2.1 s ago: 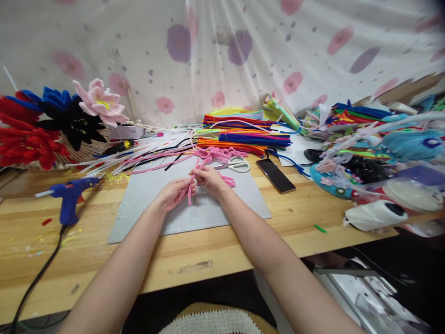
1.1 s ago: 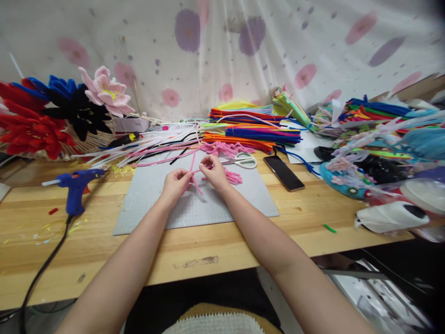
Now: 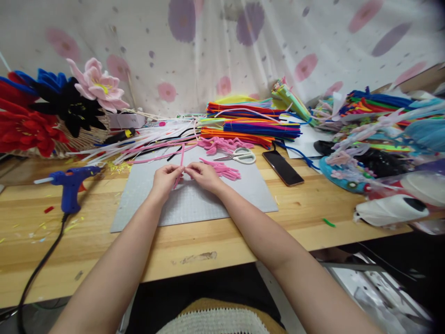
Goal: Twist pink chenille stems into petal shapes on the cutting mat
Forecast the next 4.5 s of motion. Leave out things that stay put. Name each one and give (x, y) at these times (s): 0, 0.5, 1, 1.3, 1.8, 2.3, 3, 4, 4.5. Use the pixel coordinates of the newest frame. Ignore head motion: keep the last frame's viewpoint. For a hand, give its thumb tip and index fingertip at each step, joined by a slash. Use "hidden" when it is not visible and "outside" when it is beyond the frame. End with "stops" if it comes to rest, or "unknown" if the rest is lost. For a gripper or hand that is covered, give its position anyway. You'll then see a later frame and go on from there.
small pink chenille stem petal: (181, 173) (184, 176) (180, 179) (180, 180) (181, 175) (186, 181) (184, 175) (185, 174) (184, 167)
left hand: (188, 167)/(184, 169) (185, 170)/(181, 174) (182, 169)/(178, 171) (180, 167)/(176, 170) (180, 160)/(181, 165) (186, 170)/(184, 170) (182, 170)/(180, 177) (187, 172)/(186, 175) (186, 163)/(185, 164)
right hand: (186, 169)/(187, 175) (189, 166)/(186, 163) (182, 173)/(184, 178) (180, 173)/(181, 178) (180, 169)/(183, 174) (184, 173)/(186, 178) (184, 172)/(185, 180) (188, 171)/(190, 175) (183, 169)/(182, 171)

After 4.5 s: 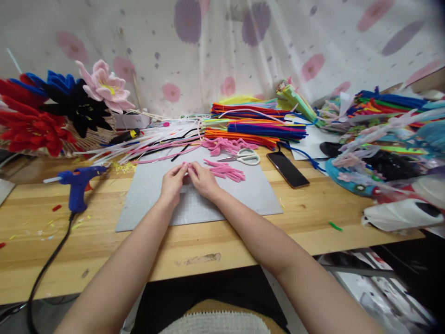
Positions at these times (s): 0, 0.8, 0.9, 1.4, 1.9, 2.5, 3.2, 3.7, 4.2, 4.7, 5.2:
small pink chenille stem petal: (188, 168) (191, 179) (190, 179) (182, 184) (184, 187) stops
white-handled scissors: (243, 158) (240, 159) (240, 158) (214, 169) (207, 178) stops
left hand: (190, 164)/(189, 165) (197, 174)/(194, 175) (195, 174)/(192, 175) (192, 175)/(190, 176) (195, 181)/(198, 183) stops
right hand: (187, 170)/(185, 172) (247, 161)/(243, 154) (248, 162)/(245, 155) (213, 177)/(217, 167) (205, 193)/(206, 175) stops

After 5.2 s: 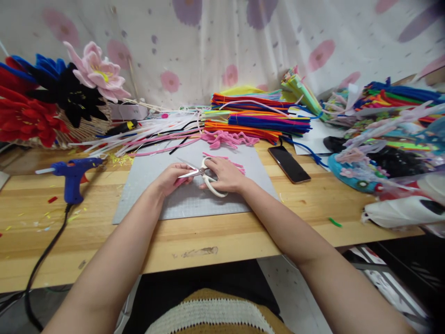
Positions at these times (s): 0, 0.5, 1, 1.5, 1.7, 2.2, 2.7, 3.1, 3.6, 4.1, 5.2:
small pink chenille stem petal: (182, 180) (182, 180) (184, 179) (180, 168) (181, 168) (181, 164) (177, 168) (179, 169) (185, 176) hidden hidden
white-handled scissors: (203, 172) (202, 173) (202, 173) (230, 143) (238, 149) (243, 153) stops
deep pink chenille flower on a stick: hidden (314, 190) (314, 190) (314, 190) (314, 190) (314, 190) (314, 190) (313, 195) (236, 150) (159, 105) (164, 155)
left hand: (194, 173)/(197, 174) (193, 174)/(196, 176) (193, 174)/(194, 175) (184, 152)/(185, 156) (185, 155)/(185, 157) (179, 151)/(181, 153) (178, 156)/(179, 157) (180, 156)/(181, 158) (194, 159)/(194, 161) (165, 130)/(162, 135) (151, 159)/(148, 158)
right hand: (201, 188)/(204, 171) (201, 184)/(206, 173) (201, 182)/(204, 173) (227, 150)/(233, 146) (242, 156)/(246, 151) (246, 151)/(250, 145) (319, 165)/(320, 160) (324, 180)/(318, 169) unknown

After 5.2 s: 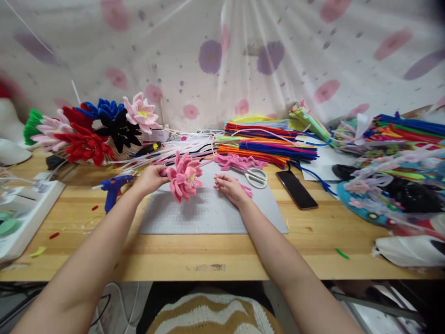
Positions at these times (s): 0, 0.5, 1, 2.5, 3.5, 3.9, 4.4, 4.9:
deep pink chenille flower on a stick: (184, 177) (185, 177) (185, 174) (197, 167) (190, 176) (191, 179) (190, 179) (181, 174)
left hand: (174, 179)/(171, 178) (175, 181)/(165, 183) (179, 180)/(171, 181) (172, 166)/(172, 168) (172, 175)/(177, 171) (184, 181)/(179, 173) (178, 175)/(177, 175) (170, 174)/(170, 180)
right hand: (217, 181)/(216, 178) (216, 181)/(215, 179) (214, 182)/(214, 181) (207, 168)/(207, 163) (203, 176)/(201, 162) (204, 174)/(203, 166) (209, 164)/(203, 164) (203, 167)/(199, 163)

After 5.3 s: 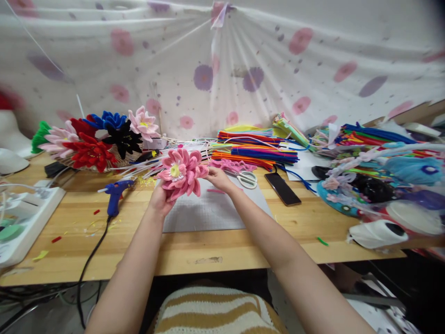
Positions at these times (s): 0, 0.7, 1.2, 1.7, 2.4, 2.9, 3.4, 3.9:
deep pink chenille flower on a stick: (181, 173) (187, 173) (192, 169) (191, 167) (224, 170) (224, 174) stops
left hand: (173, 172)/(179, 172) (178, 173)/(183, 178) (185, 173)/(188, 175) (181, 172)/(192, 169) (175, 182)/(181, 183) (173, 188)/(174, 186) (174, 183)/(177, 182) (168, 182)/(171, 182)
right hand: (200, 176)/(197, 175) (207, 179)/(207, 179) (212, 178)/(211, 178) (213, 175)/(212, 176) (238, 181)/(238, 185) (241, 181)/(242, 186) (238, 183)/(240, 183) (237, 182)/(237, 181)

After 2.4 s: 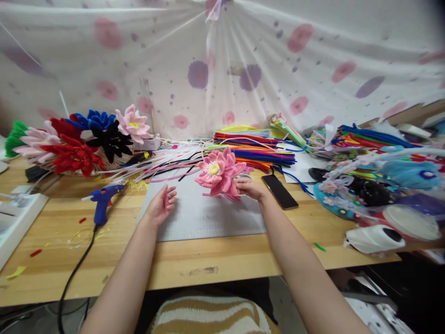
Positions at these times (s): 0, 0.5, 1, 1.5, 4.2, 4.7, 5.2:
deep pink chenille flower on a stick: (220, 173) (220, 178) (220, 175) (217, 176) hidden hidden (239, 163)
left hand: (168, 187)/(175, 188) (166, 193)/(167, 192) (167, 188)/(170, 187) (161, 187)/(164, 187) stops

